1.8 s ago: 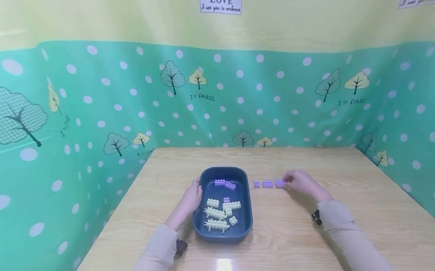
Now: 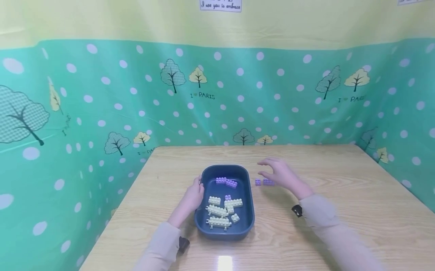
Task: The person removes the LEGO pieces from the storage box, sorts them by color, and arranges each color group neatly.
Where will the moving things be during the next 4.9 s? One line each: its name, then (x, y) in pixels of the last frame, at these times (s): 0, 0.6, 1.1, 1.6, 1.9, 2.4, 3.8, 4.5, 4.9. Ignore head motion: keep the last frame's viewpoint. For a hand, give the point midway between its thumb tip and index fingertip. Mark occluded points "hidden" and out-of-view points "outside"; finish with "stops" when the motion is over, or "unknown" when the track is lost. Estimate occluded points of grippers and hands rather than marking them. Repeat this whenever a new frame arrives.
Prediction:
purple rectangular LEGO brick: (221, 180) (221, 180) (221, 180) (221, 180) (220, 180) (219, 181) (219, 187) (219, 190) (216, 182)
right hand: (257, 169) (236, 171) (226, 178) (218, 182) (218, 184) (220, 184) (220, 188) (219, 191) (215, 183)

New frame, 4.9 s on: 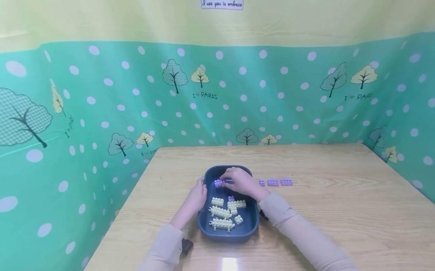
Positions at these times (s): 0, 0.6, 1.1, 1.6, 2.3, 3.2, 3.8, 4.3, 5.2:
purple rectangular LEGO brick: (220, 183) (219, 180) (227, 177) (237, 174) (248, 173) (268, 170) (281, 171) (294, 172) (304, 178)
right hand: (218, 184) (219, 181) (227, 178) (237, 175) (248, 174) (268, 171) (282, 171) (295, 172) (304, 179)

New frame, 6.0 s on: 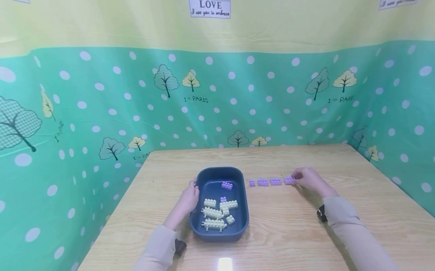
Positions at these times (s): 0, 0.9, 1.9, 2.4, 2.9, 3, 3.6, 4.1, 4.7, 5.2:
right hand: (291, 182) (289, 183) (276, 166) (258, 165) (238, 168) (236, 170) (222, 177) (217, 180) (218, 184) (221, 186)

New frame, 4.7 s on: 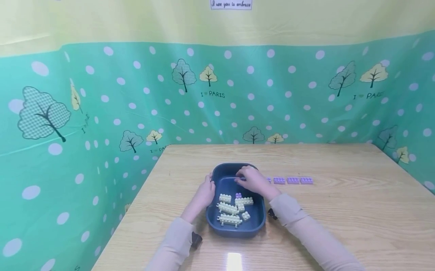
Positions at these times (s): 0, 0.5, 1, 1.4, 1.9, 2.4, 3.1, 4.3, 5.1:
purple rectangular LEGO brick: (241, 181) (240, 181) (238, 182) (237, 183) (235, 186) (236, 187) (231, 180) (248, 173) (265, 170)
right hand: (234, 180) (237, 183) (236, 185) (237, 184) (236, 186) (237, 188) (231, 181) (248, 173) (265, 170)

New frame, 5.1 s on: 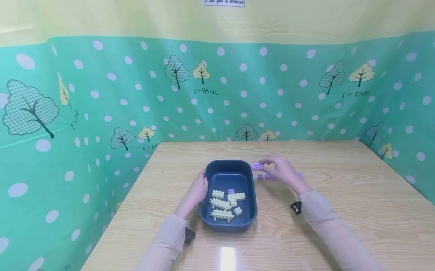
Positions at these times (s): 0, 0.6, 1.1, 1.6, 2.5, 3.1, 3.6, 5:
purple rectangular LEGO brick: (258, 166) (273, 166) (288, 166) (299, 168) (312, 171) (313, 174) (313, 177) (311, 177)
right hand: (258, 166) (274, 166) (291, 166) (302, 168) (313, 172) (313, 175) (313, 178) (309, 172)

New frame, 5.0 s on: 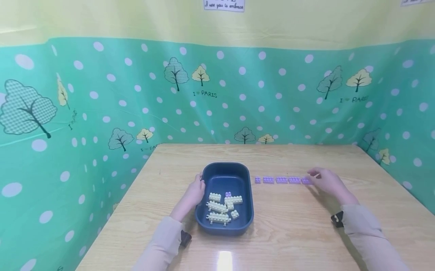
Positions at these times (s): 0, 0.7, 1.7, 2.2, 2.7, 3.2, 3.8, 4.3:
right hand: (306, 176) (287, 171) (243, 174) (227, 184) (224, 191) (225, 196) stops

